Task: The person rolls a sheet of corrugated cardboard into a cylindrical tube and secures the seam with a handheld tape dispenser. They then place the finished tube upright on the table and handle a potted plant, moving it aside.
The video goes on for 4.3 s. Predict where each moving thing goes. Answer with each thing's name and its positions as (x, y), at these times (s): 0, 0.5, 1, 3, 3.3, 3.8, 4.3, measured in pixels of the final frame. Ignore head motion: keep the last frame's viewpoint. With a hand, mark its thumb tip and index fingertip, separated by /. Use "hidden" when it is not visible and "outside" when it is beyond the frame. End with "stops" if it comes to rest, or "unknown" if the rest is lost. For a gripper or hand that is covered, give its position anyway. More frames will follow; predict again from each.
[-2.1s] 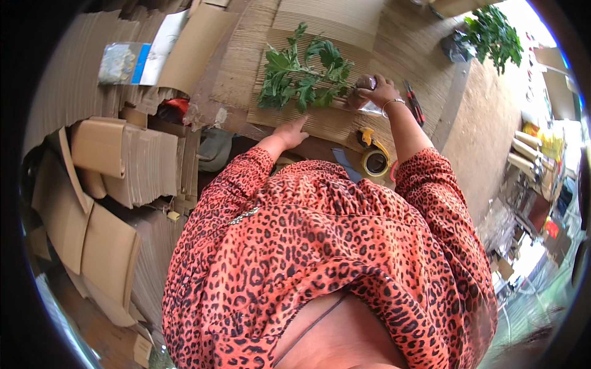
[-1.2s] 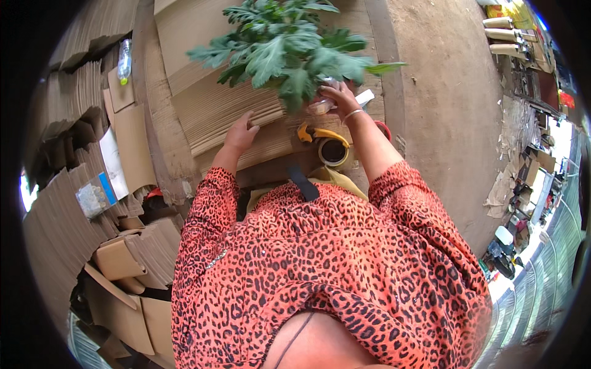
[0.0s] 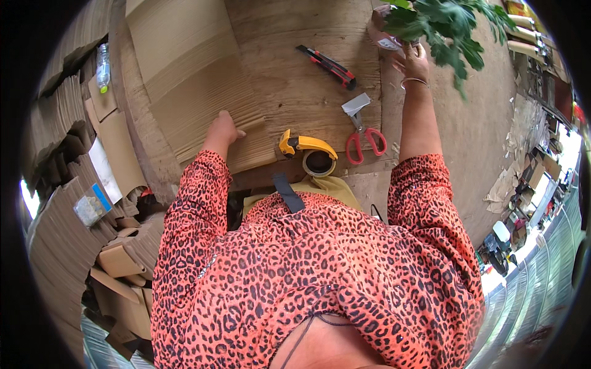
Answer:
tall leafy plant in wrapped reddish pot: (427, 28) (440, 6) stops
small narrow white label: (356, 104) (359, 110) (365, 23) (348, 43) stops
left hand: (243, 135)/(225, 119) (247, 135)/(230, 120) (247, 134)/(230, 116) (227, 112)/(205, 99) (231, 106)/(210, 92) (232, 106)/(210, 93) (233, 110)/(209, 98)
right hand: (403, 44)/(406, 43) (370, 117)/(369, 111) (344, 58)/(359, 42) outside outside outside outside

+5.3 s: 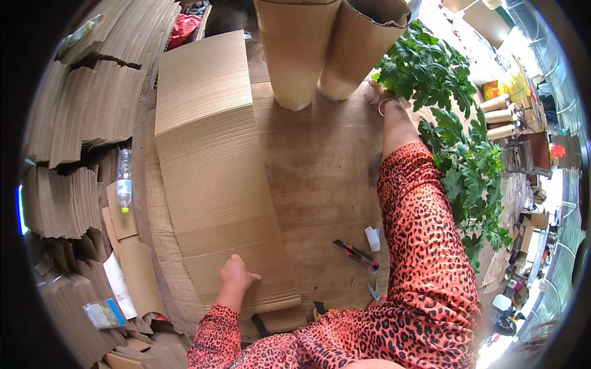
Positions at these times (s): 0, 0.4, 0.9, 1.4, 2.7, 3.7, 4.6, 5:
bushy plant in wrapped reddish pot: (414, 69) (408, 76) (455, 34) (526, 112) (250, 285) (268, 273) (269, 301) (269, 301)
square white paper slip: hidden hidden hidden hidden hidden (240, 251) (338, 272) (338, 272)
yellow tape dispenser: (319, 312) (319, 312) (319, 312) (319, 312) (319, 312) (319, 312) (331, 282) (348, 282)
left hand: (260, 280)/(236, 265) (259, 280)/(235, 264) (255, 271)/(240, 256) (266, 274)/(252, 261) (287, 303)/(286, 299) (240, 262)/(236, 257) (286, 305)/(282, 301) (282, 308)/(277, 302)
right hand: (364, 80)/(373, 78) (366, 79)/(376, 79) (399, 39)/(408, 37) (512, 109)/(485, 77) (308, 280)/(285, 253) (317, 276)/(296, 248) (334, 271)/(341, 254) (350, 271)/(352, 263)

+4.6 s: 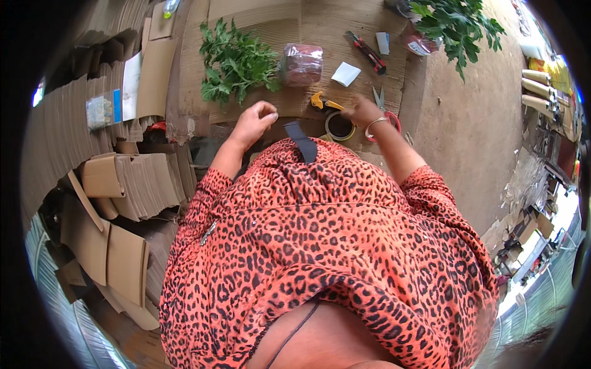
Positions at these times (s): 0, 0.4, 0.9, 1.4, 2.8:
yellow tape dispenser: (335, 118) (353, 116) (389, 115) stops
left hand: (275, 117)/(274, 114) (271, 122)/(269, 117) (272, 132)/(270, 125) (272, 147)/(270, 138) (275, 152)/(272, 143)
right hand: (342, 112)/(355, 101) (360, 121)/(365, 114) (405, 85)/(415, 79) (377, 48)/(388, 51) (390, 47)/(402, 41)

